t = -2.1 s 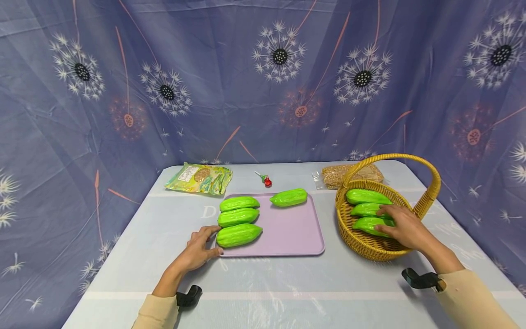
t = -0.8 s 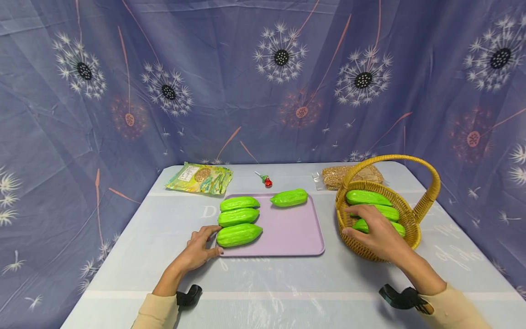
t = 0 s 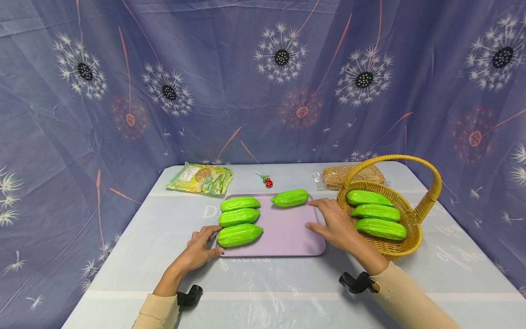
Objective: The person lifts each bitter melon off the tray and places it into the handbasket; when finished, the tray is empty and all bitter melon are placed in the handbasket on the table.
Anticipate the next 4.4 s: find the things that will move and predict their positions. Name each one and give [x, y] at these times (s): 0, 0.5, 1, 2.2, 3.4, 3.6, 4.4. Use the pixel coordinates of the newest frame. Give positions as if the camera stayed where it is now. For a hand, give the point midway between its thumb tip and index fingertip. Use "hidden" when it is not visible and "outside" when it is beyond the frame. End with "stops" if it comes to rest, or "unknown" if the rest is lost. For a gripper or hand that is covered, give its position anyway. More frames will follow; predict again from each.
right hand: [309, 215] [299, 209] [296, 204] [291, 198] [289, 208] stops

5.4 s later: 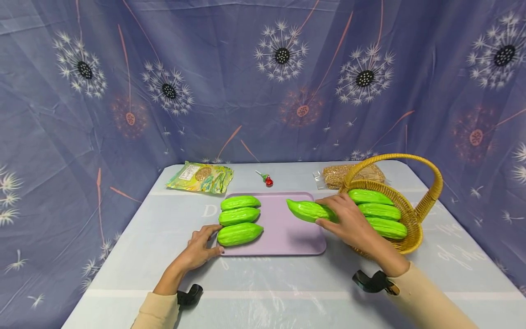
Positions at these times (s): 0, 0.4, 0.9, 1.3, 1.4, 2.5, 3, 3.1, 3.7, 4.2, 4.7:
green bitter melon: [312, 212] [335, 211] [361, 217] [372, 223] [374, 224] [372, 237] [375, 239] stops
right hand: [317, 213] [341, 214] [369, 221] [381, 227] [384, 229] [379, 240] [379, 241] [380, 241] [381, 241] [372, 235] [351, 233]

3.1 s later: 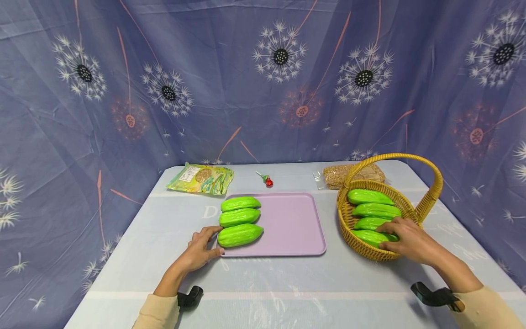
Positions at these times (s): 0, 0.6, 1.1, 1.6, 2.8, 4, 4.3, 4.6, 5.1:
right hand: [380, 242] [381, 241] [372, 236] [351, 233] [283, 228] [245, 234] [243, 235] [244, 236] [254, 236]

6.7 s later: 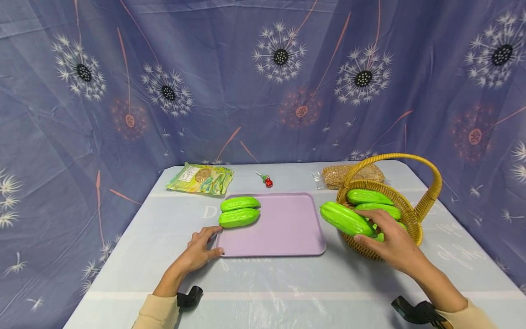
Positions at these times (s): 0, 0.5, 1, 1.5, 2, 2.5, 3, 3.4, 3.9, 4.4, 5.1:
green bitter melon: [348, 220] [372, 217] [366, 211] [359, 208] [354, 208] [351, 210] stops
right hand: [357, 227] [381, 224] [373, 215] [365, 211] [360, 212] [356, 214] [354, 215] [354, 215] [342, 216] [307, 222] [269, 222]

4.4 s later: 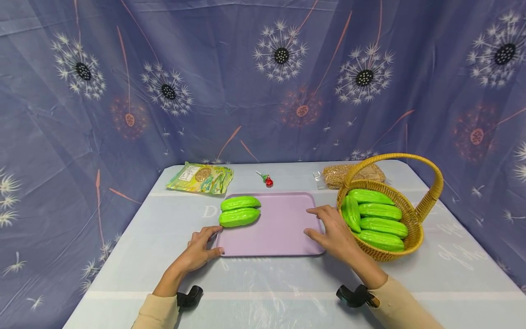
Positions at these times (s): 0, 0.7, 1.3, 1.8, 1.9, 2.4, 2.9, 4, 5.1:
green bitter melon: [240, 218] [240, 218] [240, 218] [240, 218] [239, 218] [239, 217] [248, 220] [286, 239] [290, 235]
right hand: [308, 222] [269, 222] [254, 217] [246, 215] [245, 215] [244, 217] [254, 220] [291, 239] [295, 238]

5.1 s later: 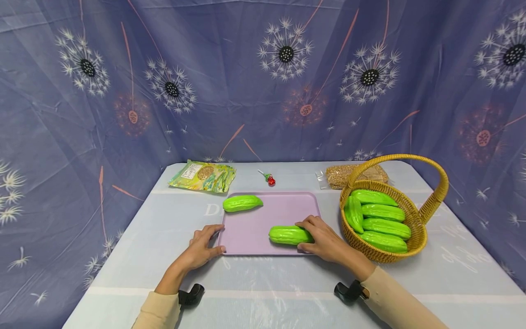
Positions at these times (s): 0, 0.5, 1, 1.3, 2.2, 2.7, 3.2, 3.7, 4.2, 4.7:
green bitter melon: [293, 235] [308, 225] [337, 211] [355, 205] [378, 197] stops
right hand: [298, 238] [314, 228] [347, 215] [365, 209] [390, 200] stops

